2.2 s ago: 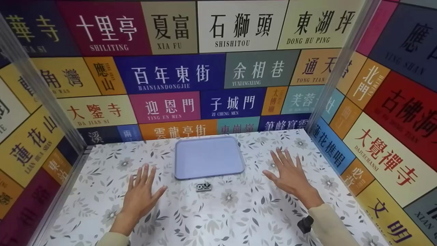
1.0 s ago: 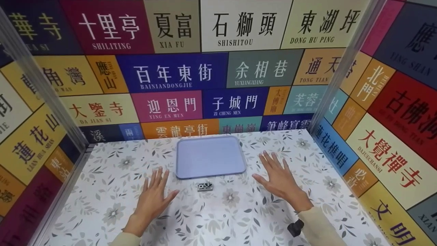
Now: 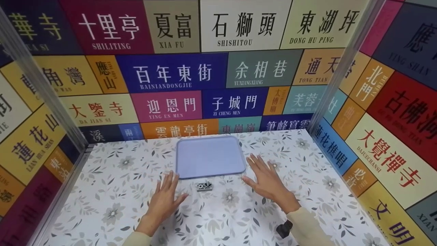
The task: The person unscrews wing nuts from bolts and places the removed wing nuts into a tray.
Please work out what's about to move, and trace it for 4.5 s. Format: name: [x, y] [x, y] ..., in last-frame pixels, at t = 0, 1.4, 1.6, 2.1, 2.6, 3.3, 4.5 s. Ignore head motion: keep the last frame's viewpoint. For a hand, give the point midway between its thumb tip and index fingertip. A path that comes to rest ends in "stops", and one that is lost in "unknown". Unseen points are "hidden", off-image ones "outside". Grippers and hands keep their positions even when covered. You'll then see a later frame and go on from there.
left hand: [187, 181] [201, 185] [203, 185] stops

